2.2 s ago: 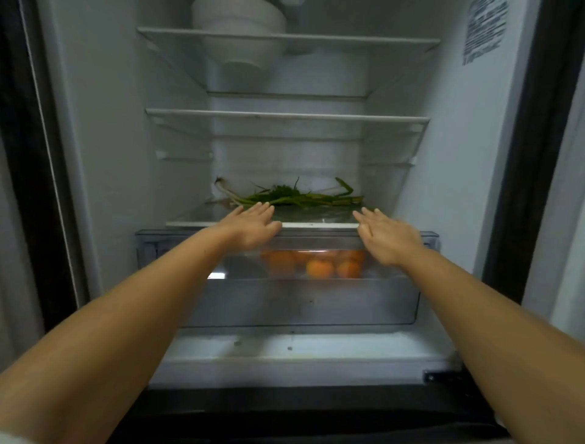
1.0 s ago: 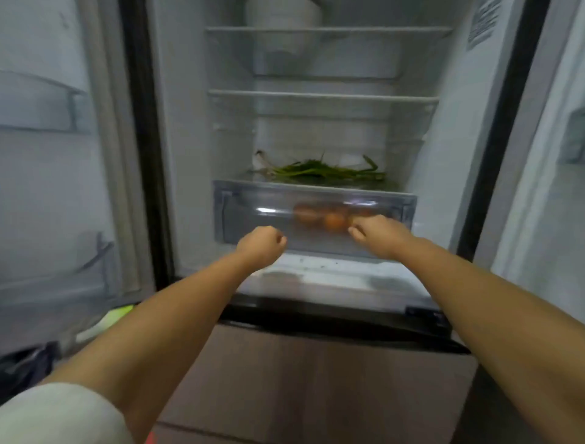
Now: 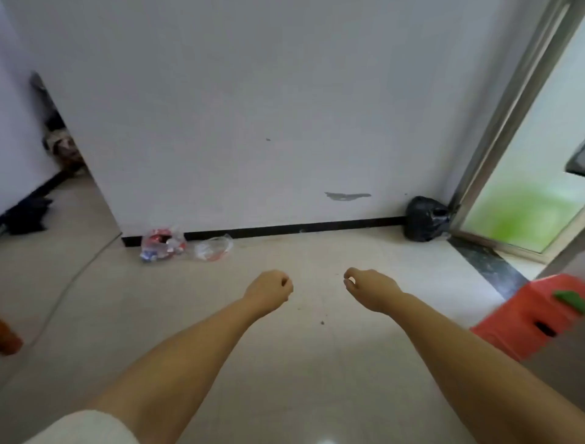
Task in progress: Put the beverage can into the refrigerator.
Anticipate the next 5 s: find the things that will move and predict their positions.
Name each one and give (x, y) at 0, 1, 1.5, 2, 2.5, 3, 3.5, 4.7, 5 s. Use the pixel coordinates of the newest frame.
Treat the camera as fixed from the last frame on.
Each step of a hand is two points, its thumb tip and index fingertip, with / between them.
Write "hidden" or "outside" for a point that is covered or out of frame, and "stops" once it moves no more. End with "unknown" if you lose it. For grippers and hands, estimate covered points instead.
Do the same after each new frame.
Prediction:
clear plastic bag: (163, 244) (163, 244) (163, 244) (163, 244) (163, 244) (158, 247) (160, 252) stops
left hand: (287, 281)/(288, 293) (78, 226)/(82, 229) (70, 184)/(72, 191) (121, 189)/(119, 194) (148, 251)/(159, 246) (145, 256)/(146, 257) (140, 262)/(140, 265) (153, 245)/(154, 245) (165, 248)/(167, 246)
right hand: (346, 277)/(347, 275) (141, 216)/(148, 221) (101, 188)/(105, 193) (146, 188)/(148, 193) (161, 250)/(159, 244) (166, 252)/(168, 254) (171, 256)/(177, 255) (178, 241)/(182, 243) (178, 240)/(182, 240)

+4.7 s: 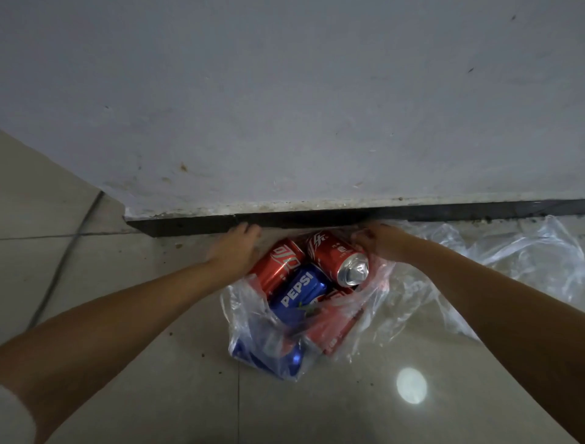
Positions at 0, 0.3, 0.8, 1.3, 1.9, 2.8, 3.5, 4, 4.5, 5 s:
clear plastic bag: (306, 298) (308, 297) (316, 285) (314, 297) (315, 296) (320, 298) (320, 298) (320, 298) (319, 294) (302, 290)
small green vegetable scrap: hidden hidden (365, 313) hidden hidden (350, 333) (364, 286) (433, 251) (428, 258) (423, 265)
left hand: (260, 245)/(257, 236) (329, 288)/(323, 262) (348, 364)/(354, 343) (280, 382)/(289, 381) (297, 322)/(299, 312) (321, 331)/(319, 325) (372, 288)/(359, 289) (332, 294)/(324, 301) (319, 364)/(316, 338) (218, 405)/(222, 411)
right hand: (354, 233)/(355, 227) (360, 235)/(364, 222) (386, 277)/(386, 281) (394, 280)/(391, 273) (356, 317)/(358, 318) (360, 316)/(358, 315) (368, 288)/(364, 283) (433, 246)/(430, 251) (389, 254)/(379, 254) (339, 378)/(317, 351)

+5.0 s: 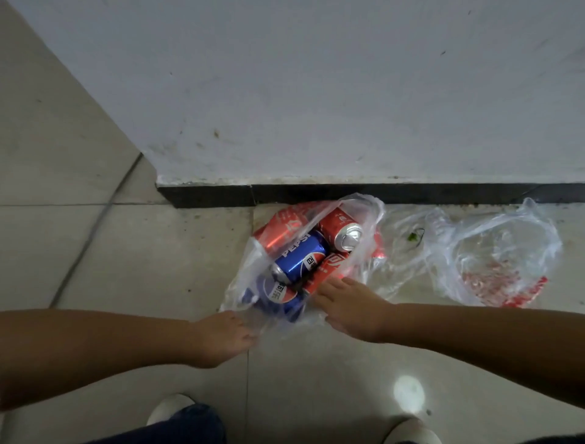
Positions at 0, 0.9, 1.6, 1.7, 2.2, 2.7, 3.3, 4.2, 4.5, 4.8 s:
blue Pepsi can: (275, 298) (275, 298) (278, 302) (277, 304) (281, 302) (285, 275) outside hidden hidden hidden
red Coca-Cola can: (327, 274) (327, 274) (327, 290) (324, 291) (328, 283) (326, 268) outside hidden hidden hidden
left hand: (232, 345)/(234, 355) (229, 310)/(230, 297) (260, 321)/(277, 299) (261, 322)/(281, 296) (283, 322)/(295, 290) (296, 305)/(291, 267) (417, 144)/(356, 91) unknown
right hand: (339, 327)/(319, 305) (340, 284)/(340, 293) (340, 299)/(333, 267) (334, 297)/(326, 268) (339, 291)/(331, 260) (313, 284)/(324, 249) (505, 116)/(533, 62) unknown

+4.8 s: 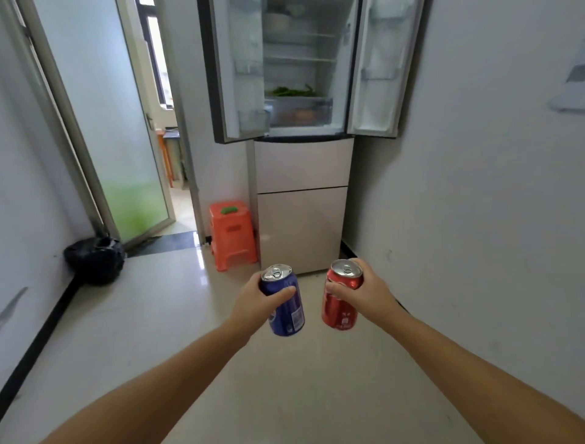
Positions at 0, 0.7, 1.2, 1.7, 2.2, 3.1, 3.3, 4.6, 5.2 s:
blue Pepsi can: (282, 299) (298, 148) (259, 94) (251, 114) (250, 119) stops
red Coca-Cola can: (342, 294) (328, 146) (275, 95) (263, 114) stops
left hand: (293, 290)/(280, 274) (305, 138)/(296, 136) (265, 88)/(255, 82) (259, 105)/(249, 105) (259, 113)/(245, 103) (236, 184)/(238, 193) (209, 218)/(212, 230) unknown
right hand: (327, 287)/(336, 266) (322, 138)/(326, 130) (270, 93)/(275, 83) (257, 106)/(260, 102) (264, 110)/(265, 101) (242, 174)/(249, 178) (216, 203)/(220, 208) outside outside

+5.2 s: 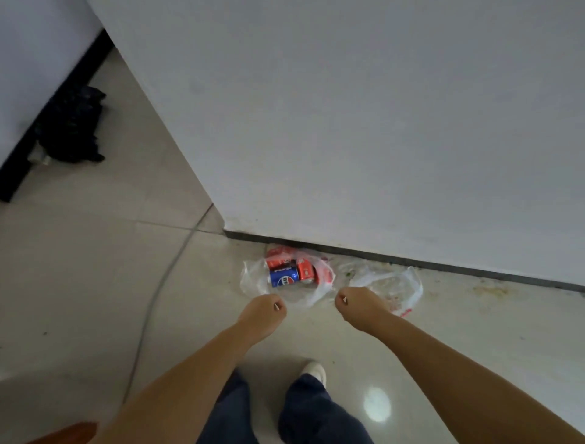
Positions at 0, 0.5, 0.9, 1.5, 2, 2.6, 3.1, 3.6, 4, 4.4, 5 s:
blue Pepsi can: (284, 276) (284, 276) (292, 276) (276, 280) (286, 279) outside hidden hidden hidden hidden hidden
red Coca-Cola can: (306, 270) (306, 270) (304, 268) (304, 284) (336, 287) outside hidden hidden hidden hidden hidden
left hand: (283, 306)/(281, 316) (282, 271)/(281, 273) (292, 283)/(292, 264) (279, 289)/(273, 275) (295, 291)/(289, 277) outside unknown
right hand: (340, 296)/(344, 309) (299, 266)/(299, 265) (295, 261)/(306, 258) (294, 282)/(312, 269) (321, 278)/(353, 261) outside unknown

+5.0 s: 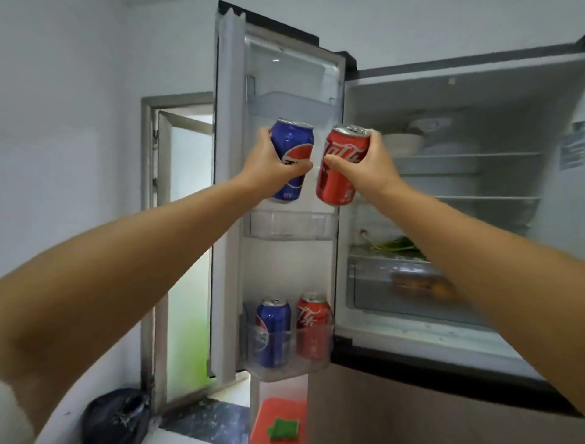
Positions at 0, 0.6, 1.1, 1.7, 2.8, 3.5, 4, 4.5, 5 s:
blue Pepsi can: (290, 160) (283, 198) (299, 197) (303, 204) hidden hidden hidden hidden hidden
red Coca-Cola can: (342, 165) (324, 202) (352, 205) (343, 208) hidden hidden hidden hidden hidden
left hand: (311, 164)/(285, 141) (300, 198)/(270, 179) (303, 216)/(282, 195) (30, 385)/(23, 378) unknown
right hand: (327, 159)/(352, 138) (298, 190)/(318, 177) (325, 216)/(343, 191) (143, 350)/(151, 332) unknown

